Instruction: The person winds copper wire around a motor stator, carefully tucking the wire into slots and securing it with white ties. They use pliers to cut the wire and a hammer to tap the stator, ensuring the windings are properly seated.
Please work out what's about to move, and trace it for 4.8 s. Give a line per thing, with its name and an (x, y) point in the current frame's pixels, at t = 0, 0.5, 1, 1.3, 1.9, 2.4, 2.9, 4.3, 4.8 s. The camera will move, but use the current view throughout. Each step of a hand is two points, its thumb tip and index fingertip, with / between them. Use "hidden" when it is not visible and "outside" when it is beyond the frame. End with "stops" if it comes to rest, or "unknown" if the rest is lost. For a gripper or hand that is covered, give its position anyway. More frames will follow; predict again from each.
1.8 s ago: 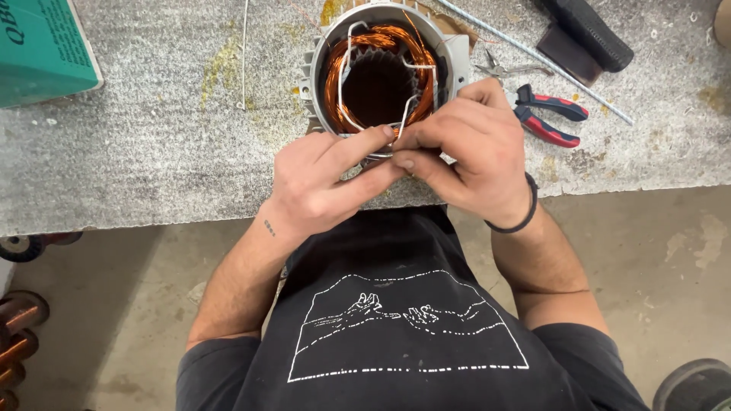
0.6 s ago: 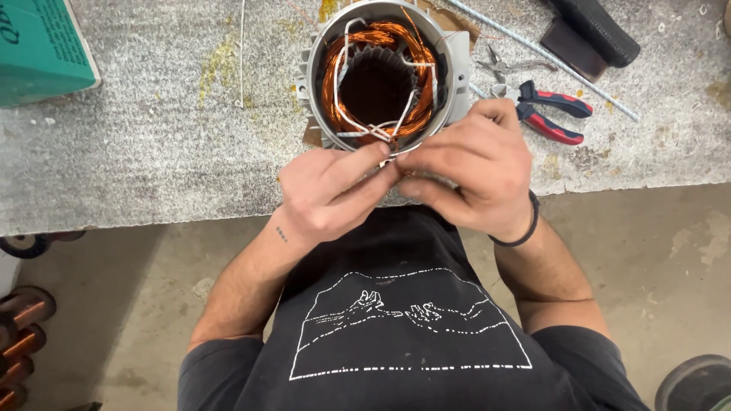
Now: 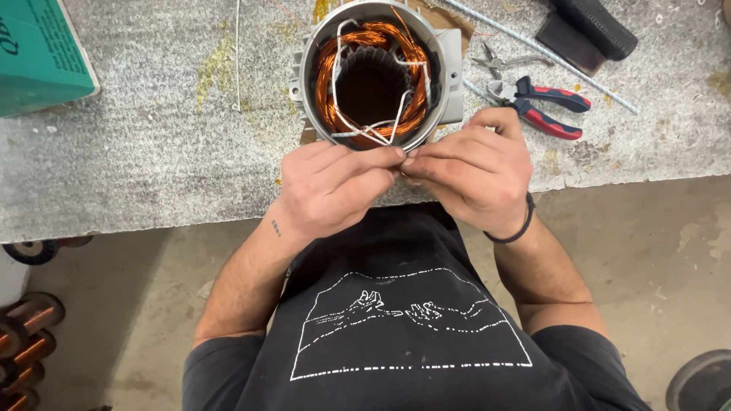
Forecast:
left hand: (388, 177)/(390, 173) (389, 180)/(399, 174) (362, 190)/(372, 183) (390, 175)/(410, 175) (380, 180)/(385, 187) (389, 185)/(405, 190) (401, 183)/(399, 182) (377, 189)/(382, 186) (393, 151)/(395, 138)
right hand: (407, 173)/(414, 164) (406, 162)/(416, 150) (387, 191)/(392, 175) (410, 181)/(400, 170) (415, 159)/(429, 140) (402, 158)/(413, 151) (400, 192)/(402, 167) (420, 158)/(424, 143) (421, 157)/(426, 145)

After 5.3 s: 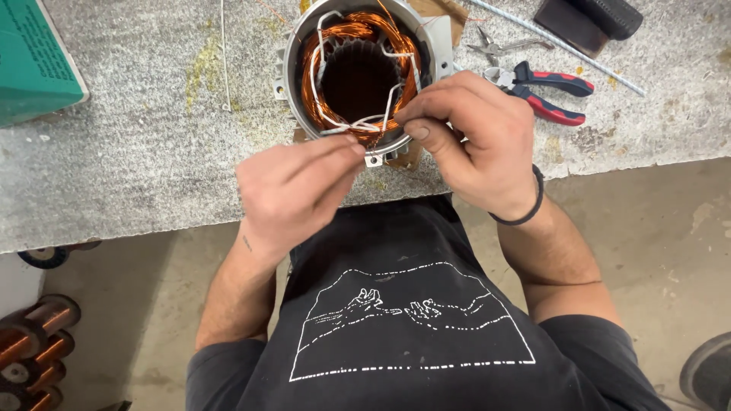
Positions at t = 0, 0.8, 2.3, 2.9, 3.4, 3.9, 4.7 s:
long white lead wire: (313, 78) (314, 81) (317, 81) (304, 68) (277, 58) (282, 63) (297, 51)
left hand: (359, 159)/(355, 148) (359, 180)/(368, 168) (342, 134)/(335, 123) (331, 122)/(319, 116) (295, 112)/(270, 98) (285, 111)/(271, 102) (312, 113)/(300, 103)
right hand: (410, 121)/(412, 109) (394, 161)/(379, 132) (380, 155)/(375, 136) (387, 129)/(395, 116) (364, 151)/(354, 120) (396, 152)/(396, 123) (378, 166)/(379, 138)

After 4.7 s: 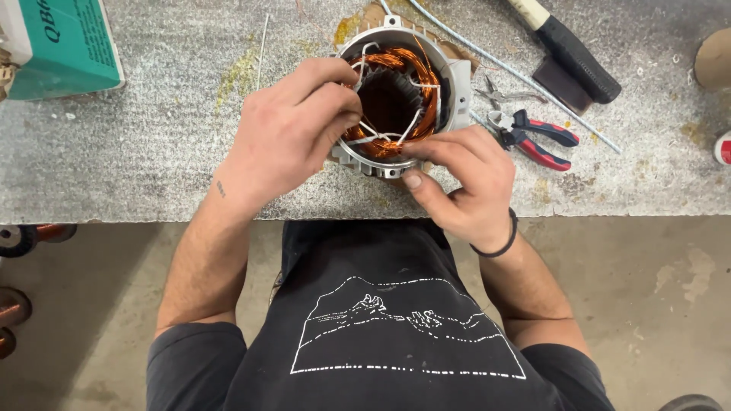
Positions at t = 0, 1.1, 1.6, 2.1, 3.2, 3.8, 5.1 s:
small metal snips: (504, 97) (504, 97) (504, 97) (504, 97) (497, 106) (516, 80) (426, 163)
long white lead wire: (356, 66) (350, 77) (346, 82) (342, 79) (298, 87) stops
left hand: (357, 120)/(350, 109) (349, 113)/(368, 113) (304, 113)/(342, 116) (301, 72)/(307, 65) (419, 265)/(431, 266) (372, 248)/(383, 244) (394, 150)/(426, 131)
right hand: (406, 176)/(411, 150) (428, 198)/(434, 180) (488, 163)/(491, 156) (484, 166)/(494, 162) (494, 111)/(506, 92) (505, 90)/(518, 79) (403, 176)/(451, 162)

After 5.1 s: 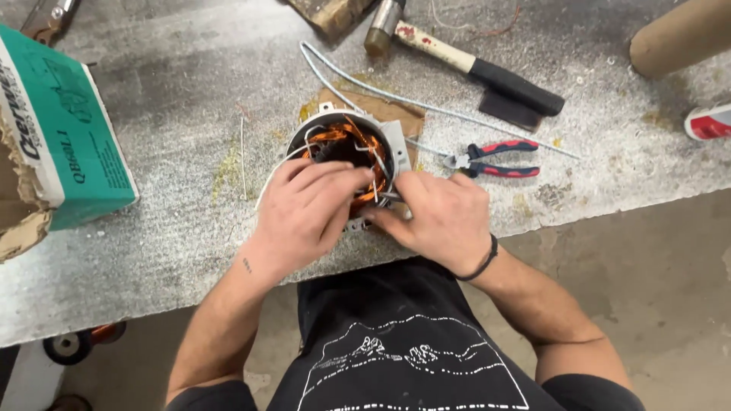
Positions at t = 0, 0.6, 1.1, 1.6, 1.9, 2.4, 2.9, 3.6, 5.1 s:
small metal snips: (391, 200) (417, 183) (437, 171) hidden hidden hidden hidden hidden hidden
left hand: (349, 195)/(366, 174) (365, 193)/(372, 181) (365, 189)/(368, 173) (359, 188)/(364, 176) (362, 187)/(363, 177) (366, 190)/(368, 185) (366, 190)/(361, 179) (363, 186)/(362, 175) (334, 205)/(318, 215)
right hand: (368, 215)/(404, 194) (380, 193)/(397, 203) (398, 185)/(439, 168) (404, 178)/(426, 183) (503, 152)/(533, 127) (376, 192)/(411, 156) (407, 175)/(440, 159) (605, 161)/(572, 135) (341, 207)/(360, 195)

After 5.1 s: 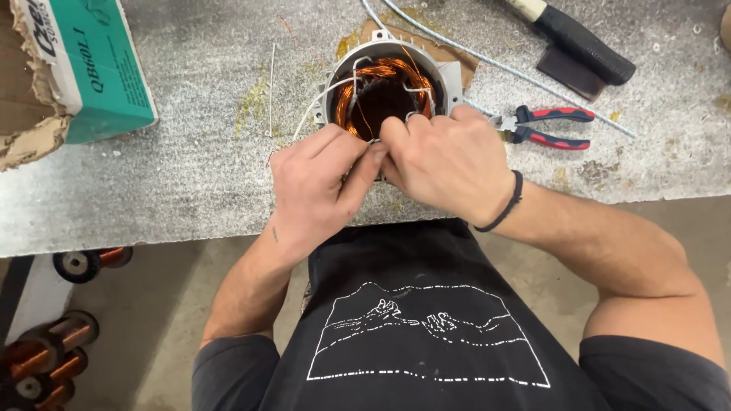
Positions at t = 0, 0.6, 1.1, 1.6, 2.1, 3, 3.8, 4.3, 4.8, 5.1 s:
small metal snips: hidden hidden hidden (506, 70) (398, 153) hidden (453, 162) (461, 135) (470, 101) (477, 76)
long white lead wire: (318, 98) (318, 98) (318, 98) (318, 98) (318, 98) (318, 98) (318, 98) (318, 98) (318, 98) (303, 158)
left hand: (382, 148)/(364, 156) (387, 159)/(385, 144) (381, 158)/(378, 143) (380, 155)/(381, 145) (376, 163)/(383, 144) (380, 165)/(380, 153) (373, 163)/(373, 153) (370, 163)/(369, 154) (335, 180)/(341, 163) (301, 210)/(271, 199)
right hand: (382, 154)/(407, 143) (391, 164)/(431, 165) (397, 152)/(424, 127) (475, 64)/(486, 67) (377, 163)/(421, 149) (494, 209)/(517, 198) (453, 165)/(474, 148) (383, 171)/(420, 146) unknown

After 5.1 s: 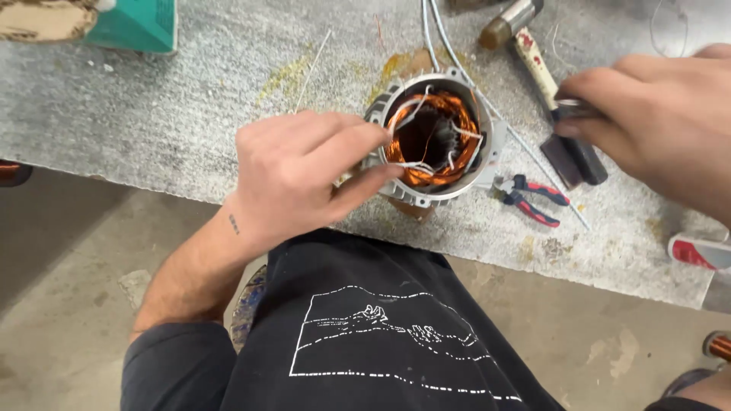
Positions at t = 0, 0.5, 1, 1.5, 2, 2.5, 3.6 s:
small metal snips: (574, 108) hidden hidden hidden hidden (581, 75) hidden
long white lead wire: (397, 114) (415, 103) (430, 94) (456, 84) (480, 74) (477, 65) (479, 88)
left hand: (398, 161)/(379, 138) (417, 96)/(350, 86) (486, 44)/(427, 42) (526, 43)/(460, 36) (488, 95)/(489, 96) (486, 85)/(489, 92) (487, 106)/(496, 105)
right hand: (562, 136)/(565, 100) (398, 124)/(442, 87) (437, 89)/(478, 80) (451, 84)/(484, 76) (519, 64)/(520, 86) (555, 63)/(603, 70) (554, 67)/(580, 78)

